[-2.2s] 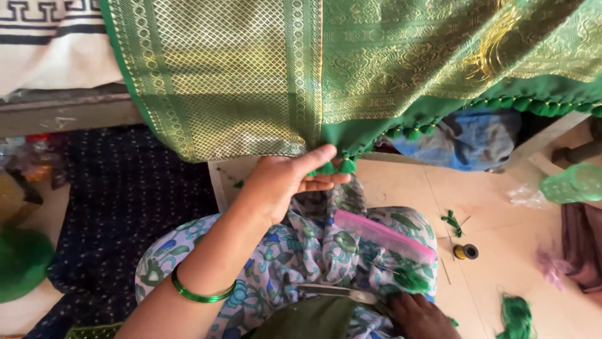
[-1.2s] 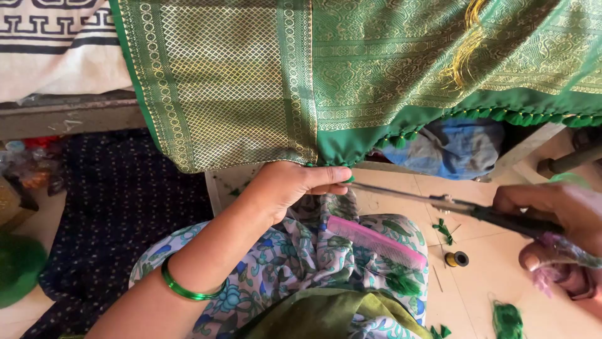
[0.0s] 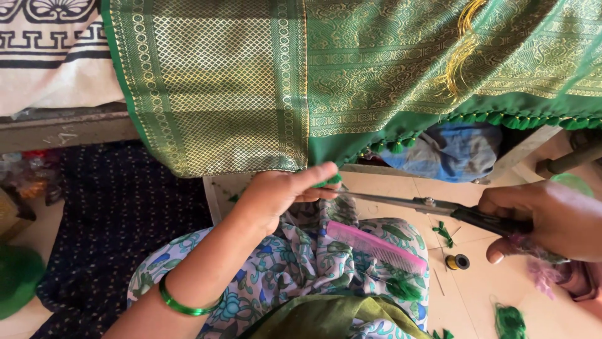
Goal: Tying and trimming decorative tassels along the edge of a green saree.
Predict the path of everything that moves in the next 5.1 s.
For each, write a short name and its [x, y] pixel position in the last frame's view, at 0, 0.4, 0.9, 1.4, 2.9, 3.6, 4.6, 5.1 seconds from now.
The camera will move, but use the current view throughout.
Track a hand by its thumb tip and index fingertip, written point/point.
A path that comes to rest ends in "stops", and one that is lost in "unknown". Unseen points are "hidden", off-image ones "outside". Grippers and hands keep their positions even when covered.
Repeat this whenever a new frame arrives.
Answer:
black-handled scissors: [453, 209] [445, 207] [439, 227] [348, 296] [352, 283] stops
pink comb: [376, 248] [376, 248] [376, 248] [376, 248] [376, 248] [376, 248] [373, 177] [376, 169]
left hand: [327, 172]/[331, 179] [314, 176]/[320, 176] [304, 167]/[309, 176] [300, 166]/[305, 160] [264, 143]/[293, 149] [318, 159]/[321, 153] [310, 163]/[314, 174] [310, 166]/[310, 179]
right hand: [490, 260]/[489, 225] [481, 261]/[477, 227] [479, 277]/[473, 246] [371, 299]/[363, 275] [387, 212]/[379, 218] [391, 269]/[388, 264] [370, 185]/[359, 174] [371, 185]/[360, 172]

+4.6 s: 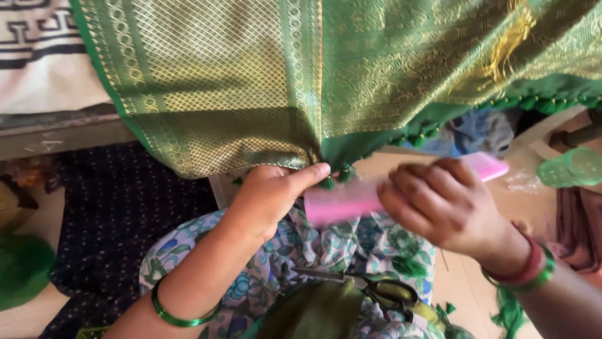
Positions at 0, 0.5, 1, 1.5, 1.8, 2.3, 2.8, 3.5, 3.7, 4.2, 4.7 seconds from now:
green saree with gold border: [350, 80] [351, 80] [356, 74] [360, 77] [355, 79] [353, 77] [356, 74] stops
black-handled scissors: [367, 283] [367, 283] [367, 283] [367, 283] [367, 283] [367, 283] [369, 289] [476, 281] [505, 245] [482, 205] [478, 208]
pink comb: [400, 188] [404, 179] [396, 198] [418, 184] [410, 201] [384, 230] [397, 243] stops
left hand: [323, 169]/[328, 180] [322, 170]/[322, 184] [320, 162]/[329, 172] [324, 161]/[330, 166] [309, 152]/[334, 156] [328, 158]/[348, 170] [355, 195]/[361, 192] [328, 168]/[347, 175] [343, 186]/[351, 179] stops
right hand: [395, 197]/[384, 186] [396, 196]/[384, 182] [391, 203]/[376, 189] [410, 197]/[400, 183] [407, 210]/[394, 198] [397, 236]/[386, 221] [400, 310]/[392, 296] [498, 312]/[491, 300] [535, 297]/[530, 266] [525, 259]/[523, 222] [523, 262]/[510, 213]

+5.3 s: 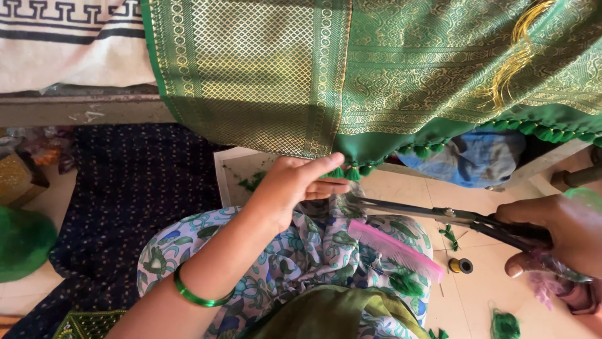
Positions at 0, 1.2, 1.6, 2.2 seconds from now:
green saree with gold border: [374, 77] [373, 79] [380, 83] [361, 96]
black-handled scissors: [470, 219] [446, 210] [401, 275] [370, 298]
left hand: [337, 160]/[343, 172] [337, 168]/[339, 175] [292, 135]/[329, 159] [315, 176]/[320, 172]
right hand: [507, 274]/[504, 235] [478, 255]/[482, 230] [429, 315]/[429, 286] [409, 284]/[402, 275]

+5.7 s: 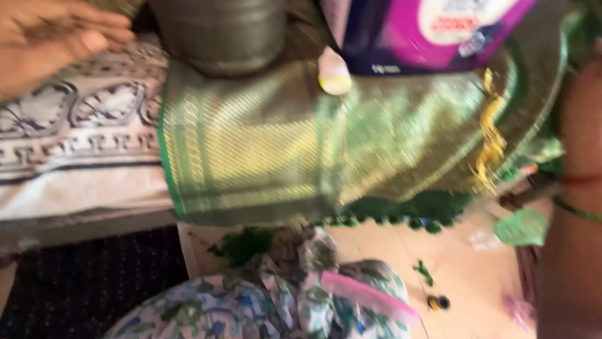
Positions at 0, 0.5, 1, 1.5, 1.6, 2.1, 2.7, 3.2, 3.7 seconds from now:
pink comb: [370, 299] [370, 299] [370, 299] [370, 299] [370, 299] [378, 320] [488, 307] [428, 299] [414, 302]
short gold thread strand: hidden hidden hidden hidden hidden [349, 310] [431, 277] hidden hidden
left hand: [101, 37]/[117, 26] [68, 97]/[83, 84] [146, 164]/[137, 148] outside/[331, 337] outside [330, 318]/[335, 306] [443, 299]/[445, 296] [419, 323]/[419, 324] [412, 322]/[414, 323]

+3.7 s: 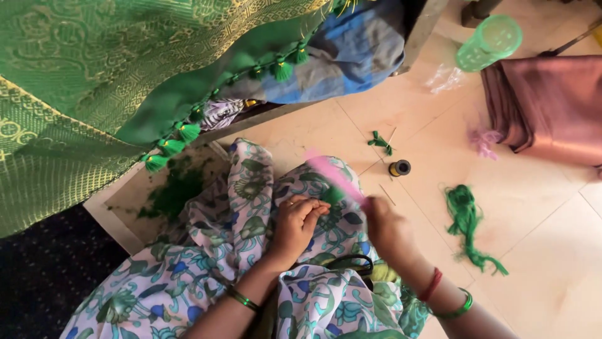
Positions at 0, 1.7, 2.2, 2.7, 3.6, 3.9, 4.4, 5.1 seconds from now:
green saree with gold border: [113, 80] [113, 80] [113, 80] [113, 80] [109, 36] [120, 54] [87, 75] [57, 64]
pink comb: [340, 183] [279, 277] stops
needle with green thread bunch: [331, 197] [111, 274] [108, 275] [161, 266] [226, 235] [214, 245] [193, 263] [167, 285]
left hand: [320, 207]/[324, 207] [96, 283]/[101, 272] [94, 283]/[99, 272] [160, 282]/[156, 278] [145, 220]/[147, 201] [130, 245]/[144, 226] [114, 275]/[131, 255] [100, 246]/[137, 254]

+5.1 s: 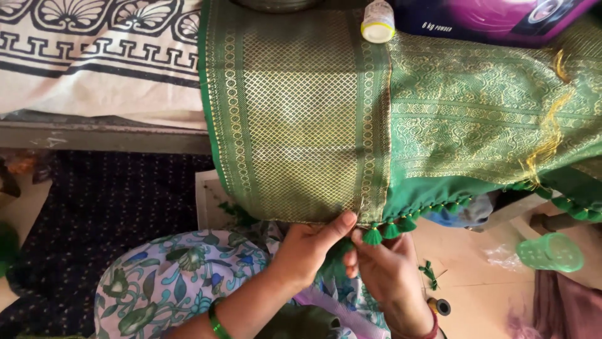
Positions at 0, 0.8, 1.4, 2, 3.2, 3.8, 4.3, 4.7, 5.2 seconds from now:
green saree with gold border: [412, 124] [412, 121] [410, 127] [400, 138] [404, 131] [408, 128] [410, 128] [409, 127] [414, 117]
needle with green thread bunch: [334, 266] [338, 253] [342, 242] [346, 239] [331, 246] [337, 240] [342, 239] [343, 242] hidden
short gold thread strand: hidden hidden [379, 220] [360, 223] hidden [382, 231] [372, 225] [365, 221] [374, 217]
left hand: [347, 219]/[356, 236] [348, 225]/[355, 215] [342, 219]/[354, 218] [341, 228]/[355, 228] [333, 228]/[343, 235] [336, 225]/[350, 231] [339, 224]/[350, 228] [337, 225]/[346, 223] [348, 212]/[353, 203]
right hand: [362, 237]/[358, 229] [367, 224]/[363, 222] [375, 217]/[381, 215] [383, 208]/[384, 207] [364, 240]/[363, 247] [369, 225]/[383, 222] [386, 209]/[392, 213] [394, 206]/[392, 204] [400, 207]/[402, 206]

